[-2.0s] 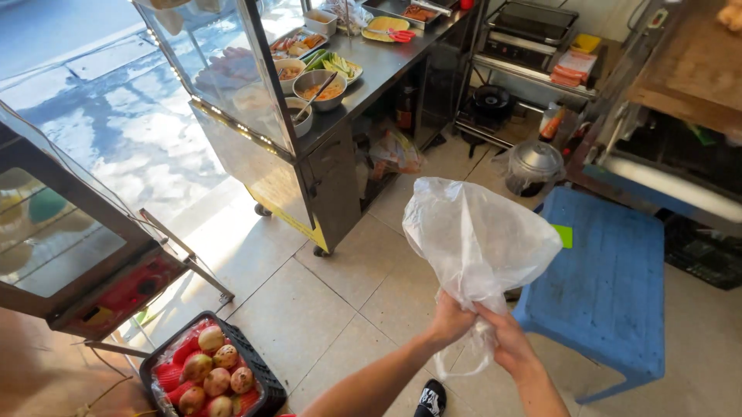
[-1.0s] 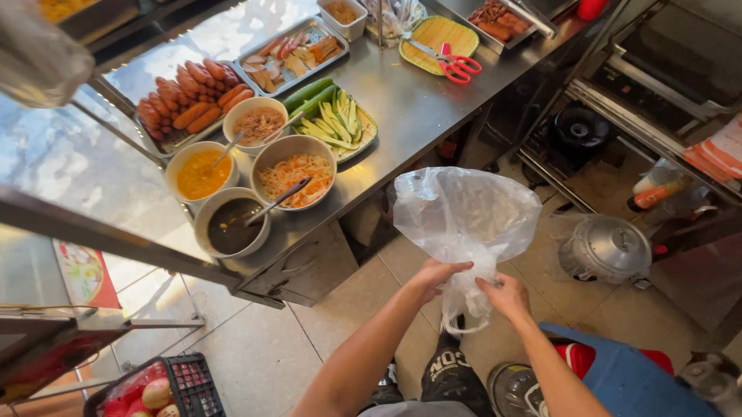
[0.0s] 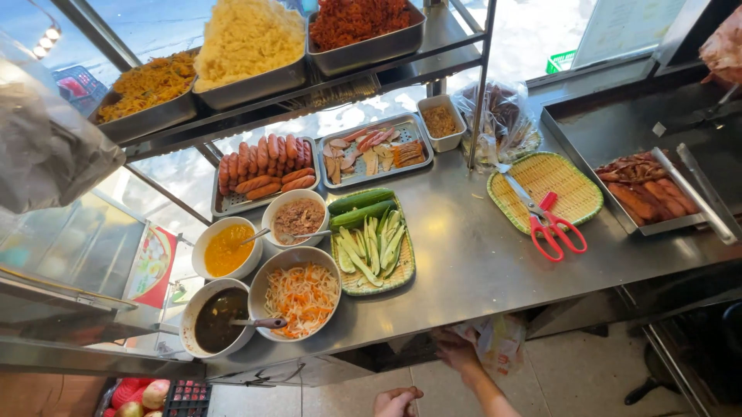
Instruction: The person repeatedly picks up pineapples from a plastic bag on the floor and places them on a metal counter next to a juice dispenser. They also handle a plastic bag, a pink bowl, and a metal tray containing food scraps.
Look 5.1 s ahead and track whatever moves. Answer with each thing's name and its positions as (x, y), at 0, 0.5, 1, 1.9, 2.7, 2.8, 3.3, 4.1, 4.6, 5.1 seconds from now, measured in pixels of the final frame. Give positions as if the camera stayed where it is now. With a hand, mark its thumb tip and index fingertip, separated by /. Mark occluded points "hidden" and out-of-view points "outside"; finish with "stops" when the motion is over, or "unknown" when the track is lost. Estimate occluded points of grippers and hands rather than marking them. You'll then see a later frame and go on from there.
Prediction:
metal tongs: (698, 191) (698, 191) (698, 191) (698, 191) (698, 191) (698, 191) (698, 191) (698, 191) (683, 203) (653, 171)
sliced grilled meat pieces: (631, 170) (631, 170) (631, 170) (631, 170) (631, 170) (631, 170) (631, 170) (631, 170) (631, 170) (617, 159)
left hand: (416, 384)/(424, 388) outside/(433, 391) outside/(436, 411) outside outside outside outside (639, 267)/(632, 265) (604, 263)/(585, 254) (608, 266)/(592, 260)
right hand: (436, 339)/(437, 329) (434, 397)/(413, 370) outside outside outside outside outside (723, 249)/(726, 245) (684, 232)/(693, 230) (653, 191)/(657, 180)

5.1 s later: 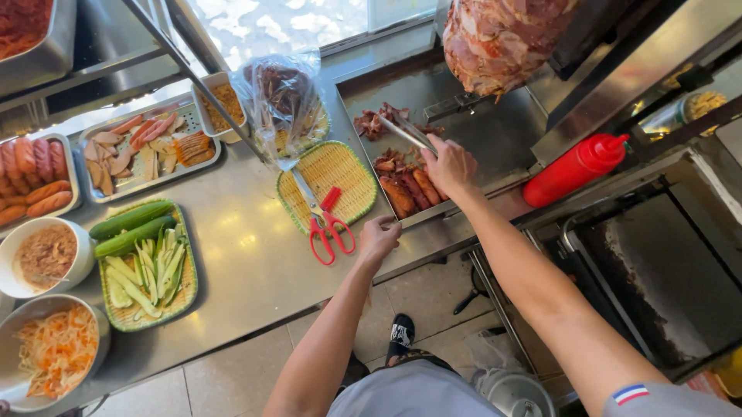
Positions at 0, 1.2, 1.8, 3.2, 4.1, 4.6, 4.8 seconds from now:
metal tongs: (412, 136) (417, 140) (406, 152) (337, 158) (312, 239) hidden hidden
yellow woven tray: (327, 186) (327, 186) (327, 186) (292, 189) (282, 193) (282, 193) hidden
sliced grilled meat pieces: (383, 124) (380, 120) (390, 123) (384, 94) (384, 94) hidden hidden
left hand: (400, 225)/(393, 218) (392, 219)/(391, 219) (376, 214)/(378, 211) (265, 229)/(260, 230) (208, 314)/(221, 312) outside outside
right hand: (426, 150)/(432, 135) (427, 163)/(433, 142) (422, 167)/(424, 147) (366, 174)/(372, 155) (213, 285)/(206, 304) outside outside

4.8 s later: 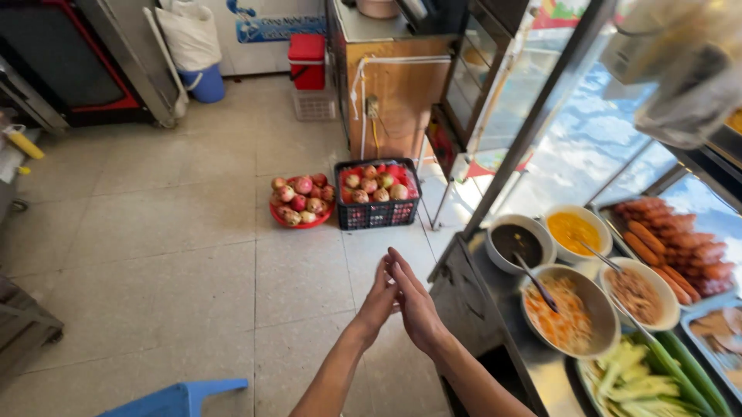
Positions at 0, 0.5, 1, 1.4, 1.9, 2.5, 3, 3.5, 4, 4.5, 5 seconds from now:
pink plastic bowl: (378, 7) (378, 7) (378, 7) (378, 7) (378, 7) (378, 7) outside outside outside stops
left hand: (396, 275)/(395, 260) (216, 169)/(207, 183) (118, 75)/(123, 80) (101, 33)/(97, 42) outside outside outside outside outside outside outside
right hand: (399, 268)/(391, 251) (294, 138)/(295, 156) (201, 70)/(203, 80) (144, 18)/(145, 30) outside outside outside outside outside outside outside

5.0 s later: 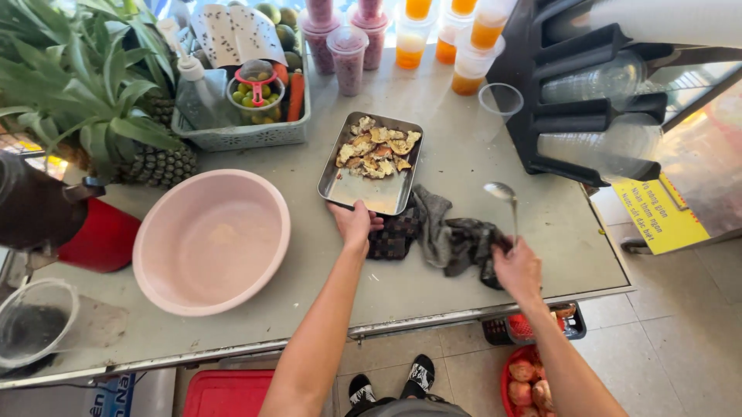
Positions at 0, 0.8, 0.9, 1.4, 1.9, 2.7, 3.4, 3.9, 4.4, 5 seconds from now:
pink plastic bowl: (212, 242) (212, 242) (212, 242) (212, 242) (212, 242) (315, 229) (322, 220) (322, 220) (285, 223) (267, 235)
slotted metal spoon: (510, 212) (537, 208) (547, 195) (506, 163) (358, 156) (348, 154) stops
dark checkered cloth: (446, 237) (521, 238) (532, 229) (563, 217) stops
metal tray of food scraps: (371, 163) (465, 175) (462, 178) (473, 186) (481, 193) (481, 193) (481, 193) (481, 193) (480, 189) (463, 246)
left hand: (360, 203)/(336, 196) (434, 206)/(414, 195) (435, 212)/(427, 201) (458, 232)/(434, 218) (351, 266)/(343, 247) (383, 263)/(409, 256) (684, 370)/(709, 366) (484, 260)/(498, 257) (321, 264)/(351, 252) (412, 265)/(418, 260)
right hand: (495, 245)/(506, 240) (507, 244)/(538, 220) (523, 233)/(544, 212) (509, 188)/(510, 180) (360, 181)/(366, 165) (484, 275)/(498, 297) (698, 387)/(690, 354) (589, 331)/(584, 311) (460, 253)/(469, 234) (461, 313)/(460, 308)

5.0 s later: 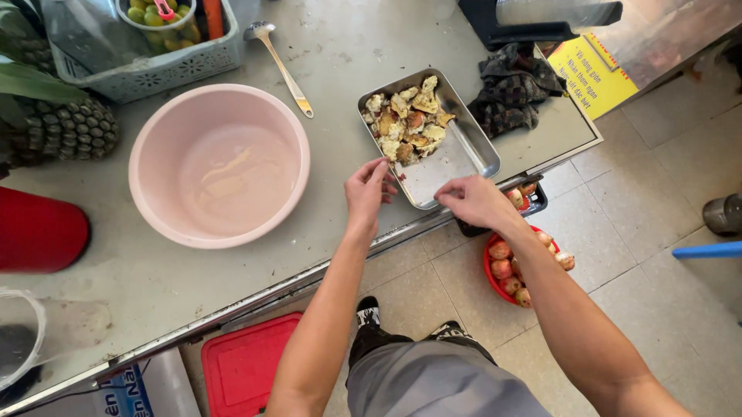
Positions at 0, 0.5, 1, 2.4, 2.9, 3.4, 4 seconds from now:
metal tray of food scraps: (428, 138) (432, 138) (432, 140) (426, 141) (427, 139) (427, 140) (458, 132)
small red pomegranate seed: hidden hidden hidden (397, 142) (282, 176) (282, 192) (282, 192)
left hand: (385, 165)/(390, 161) (403, 179)/(402, 163) (403, 179)/(403, 163) (401, 179)/(400, 164) (400, 181)/(399, 169) (408, 173)/(405, 166) (570, 224)/(569, 224)
right hand: (442, 198)/(440, 195) (402, 118)/(400, 114) (392, 120)/(401, 118) (407, 142)/(395, 132) (308, 161)/(293, 153) (449, 163)/(440, 153) (582, 213)/(570, 206)

